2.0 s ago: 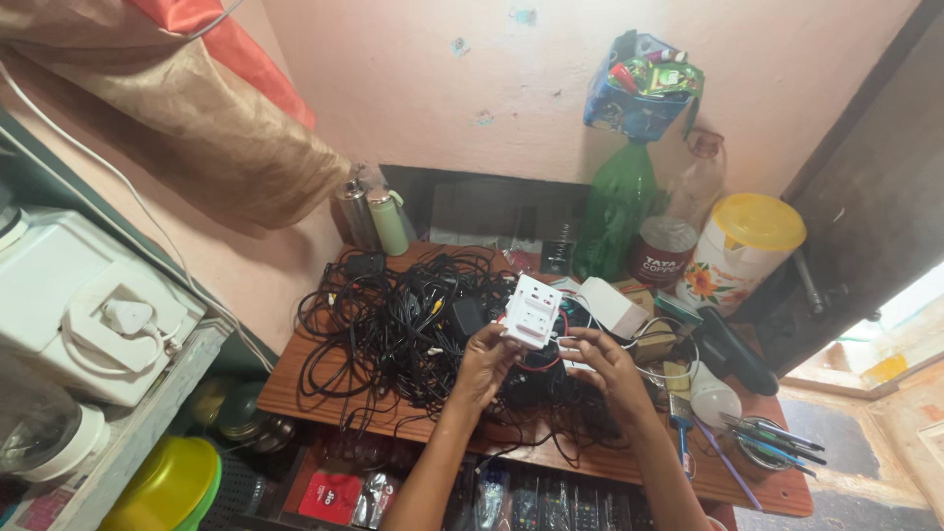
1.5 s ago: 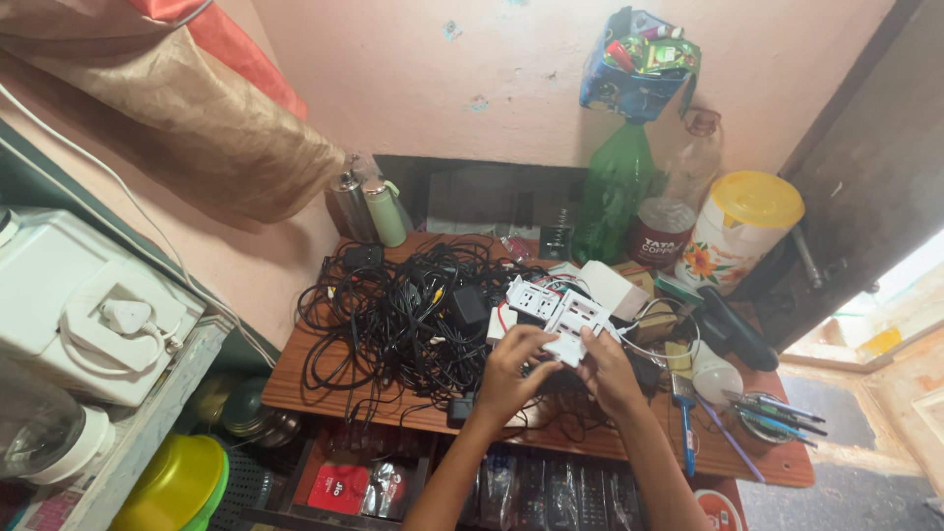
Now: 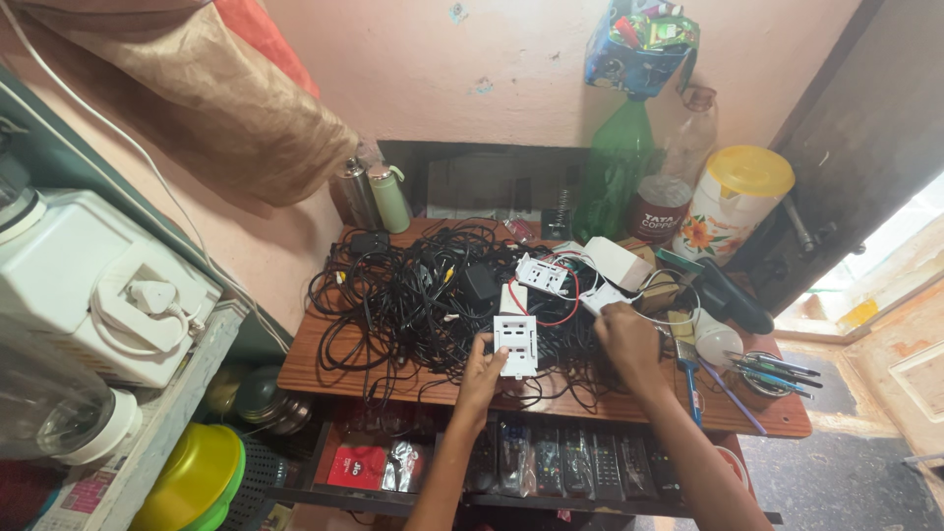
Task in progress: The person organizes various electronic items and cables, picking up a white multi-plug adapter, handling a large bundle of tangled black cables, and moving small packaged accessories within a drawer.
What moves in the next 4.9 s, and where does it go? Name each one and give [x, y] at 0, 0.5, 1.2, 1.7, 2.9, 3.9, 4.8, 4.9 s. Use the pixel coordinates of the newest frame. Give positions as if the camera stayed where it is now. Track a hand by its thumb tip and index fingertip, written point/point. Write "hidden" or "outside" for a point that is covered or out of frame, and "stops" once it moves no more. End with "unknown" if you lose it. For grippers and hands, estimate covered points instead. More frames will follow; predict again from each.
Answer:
white socket plate: [515, 344] [537, 347] [540, 340] [539, 338] [539, 336] [521, 339] [538, 325] [538, 325]
white socket plate: [597, 320] [596, 346] [561, 349] [559, 353] [548, 361] [538, 341] [553, 327] [553, 327]
left hand: [505, 348]/[504, 342] [518, 345]/[526, 342] [530, 343]/[540, 339] [536, 342]/[544, 338] [537, 345]/[536, 323] [525, 344]/[537, 329] [547, 346]/[537, 311] [542, 341]/[536, 308]
right hand: [599, 316]/[604, 312] [645, 336]/[624, 323] [565, 325]/[557, 312] [560, 322]/[553, 310] [558, 346]/[565, 312] [560, 345]/[544, 335] [553, 361]/[564, 324] [554, 362]/[564, 314]

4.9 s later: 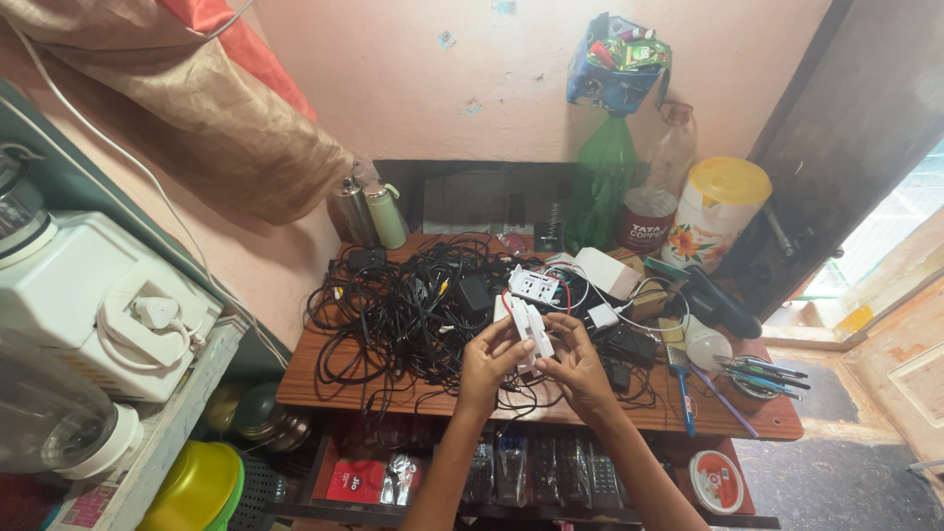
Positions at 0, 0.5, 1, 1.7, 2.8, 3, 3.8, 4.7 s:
white socket plate: [524, 329] [524, 329] [536, 343] [538, 330] [468, 301] [467, 303] [476, 282] [475, 290]
white socket plate: [538, 330] [537, 330] [552, 348] [554, 325] hidden hidden hidden hidden
white socket module with terminals: [534, 285] [534, 285] [534, 285] [534, 285] [519, 276] [514, 273] [461, 306] [466, 313]
left hand: [528, 344]/[521, 313] [532, 354]/[518, 316] [543, 366]/[525, 336] [527, 327]/[528, 322] [457, 304]/[460, 296] [454, 304]/[457, 297] [461, 296]/[469, 289] [468, 300]/[469, 285]
right hand: [539, 364]/[549, 318] [536, 362]/[541, 321] [550, 375]/[553, 331] [567, 331]/[544, 328] [527, 280]/[533, 279] [509, 269]/[525, 274] [490, 307]/[487, 296] [498, 323]/[489, 310]

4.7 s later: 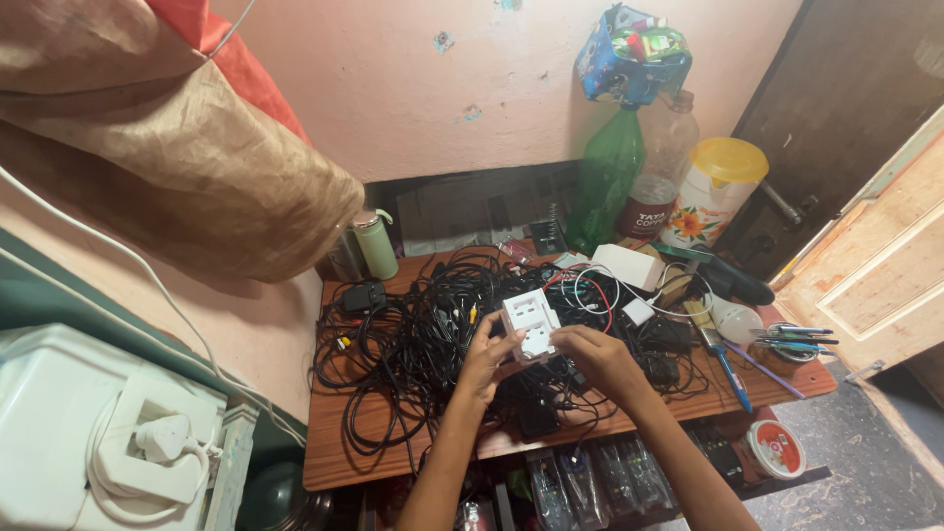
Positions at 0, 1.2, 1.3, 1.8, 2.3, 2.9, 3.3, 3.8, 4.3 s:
white socket plate: [529, 320] [555, 324] [559, 328] [581, 345] [585, 381] [606, 407] [583, 461] [484, 516] [419, 523]
left hand: [523, 333]/[512, 314] [543, 335]/[533, 321] [551, 337]/[536, 321] [580, 353]/[561, 329] [579, 391]/[566, 363] [542, 416]/[551, 413] [497, 477]/[504, 470] [376, 530]/[389, 524] [379, 513]/[396, 512]
right hand: [568, 353]/[557, 341] [584, 359]/[585, 327] [598, 336]/[595, 314] [591, 334]/[573, 335] [588, 382]/[577, 368] [611, 412]/[595, 403] [595, 470]/[573, 463] [489, 512]/[480, 519] [412, 517]/[407, 524]

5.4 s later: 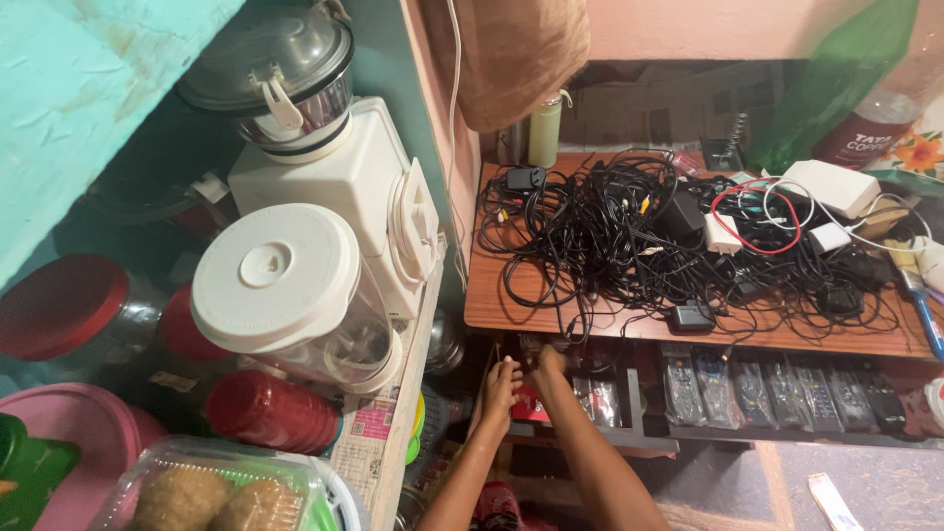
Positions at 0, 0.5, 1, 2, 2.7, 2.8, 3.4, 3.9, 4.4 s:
small white cardboard box: [830, 187] [830, 187] [830, 187] [830, 187] [833, 184] [865, 180] [935, 267] [888, 336] [845, 362]
left hand: [508, 358]/[518, 364] [512, 353]/[519, 356] [520, 324]/[523, 320] [740, 267]/[746, 250] [752, 241]/[754, 231] [755, 240]/[758, 230] [792, 286]/[796, 274] [914, 389]/[864, 290] [878, 374]/[857, 332]
right hand: [542, 334]/[539, 331] [552, 338]/[540, 332] [552, 338]/[542, 338] [790, 251]/[791, 244] [852, 214]/[875, 170] [869, 214]/[914, 167] [922, 294]/outside [872, 344]/outside [845, 386]/[903, 378]

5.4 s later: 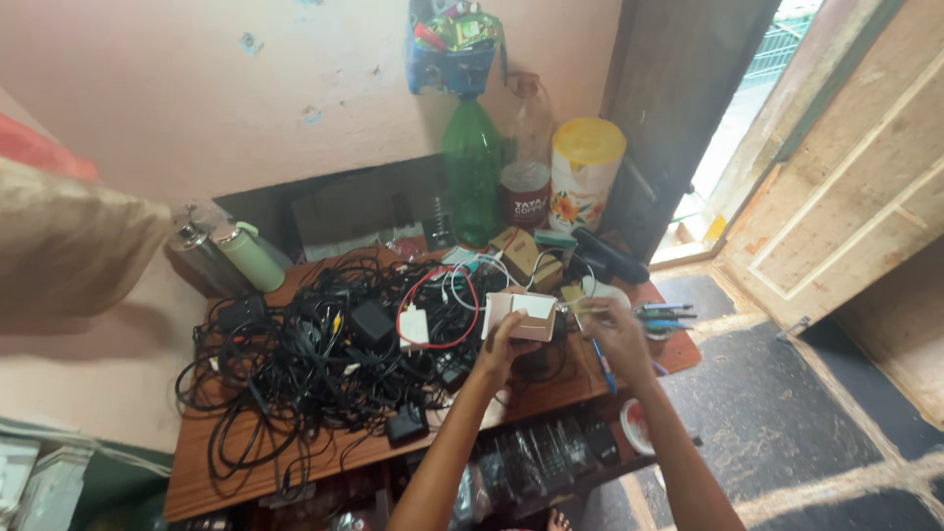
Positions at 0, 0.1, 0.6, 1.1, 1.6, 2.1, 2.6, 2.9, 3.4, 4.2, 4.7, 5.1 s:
small white cardboard box: [522, 316] [519, 307] [479, 287] [493, 289] [501, 282] [493, 290] [499, 287] [494, 287] [487, 284] [482, 286] [483, 290] [475, 284]
black bulb-shaped device with white cap: [593, 243] [593, 243] [596, 244] [625, 233] [545, 301] [524, 267] [514, 283] [503, 286] [497, 284] [490, 289] hidden hidden
left hand: [515, 317]/[523, 301] [515, 312]/[514, 289] [473, 286]/[480, 283] [481, 282]/[488, 282] [495, 280]/[497, 279] [492, 294]/[493, 285] [492, 308]/[491, 276] [485, 305]/[490, 276] [485, 306]/[486, 274] [472, 291]/[472, 277] [447, 288]/[475, 285] [471, 284]/[466, 274]
right hand: [579, 329]/[579, 307] [606, 285]/[607, 273] [590, 272]/[589, 248] [624, 249]/[635, 221] [567, 291]/[542, 284] [526, 272]/[520, 261] [508, 301]/[507, 264] [501, 299]/[501, 264] [490, 295]/[491, 264] [482, 309]/[492, 269] [492, 290]/[497, 279] [486, 304]/[492, 276]

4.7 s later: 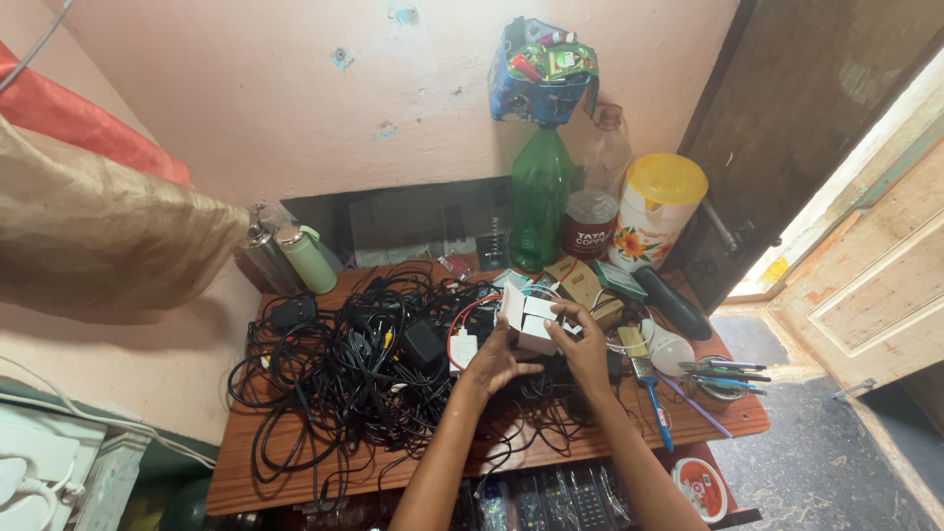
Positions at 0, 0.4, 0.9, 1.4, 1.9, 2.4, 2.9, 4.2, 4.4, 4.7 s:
small white cardboard box: [537, 323] [530, 317] [529, 318] [523, 313] [523, 315] [524, 309] [525, 312] [498, 286] [421, 227] [358, 231]
left hand: [499, 315]/[524, 312] [526, 316]/[518, 301] [539, 317]/[518, 302] [533, 320]/[512, 296] [533, 325]/[514, 310] [532, 323]/[526, 313] [538, 332]/[521, 324] [494, 303]/[501, 262] [425, 251]/[413, 218] [369, 252]/[355, 222]
right hand: [547, 324]/[552, 313] [539, 338]/[549, 309] [541, 343]/[549, 304] [529, 341]/[543, 299] [528, 339]/[540, 294] [535, 334]/[538, 303] [534, 337]/[541, 309] [512, 294]/[519, 270] [469, 253]/[474, 227] [420, 261]/[420, 251]

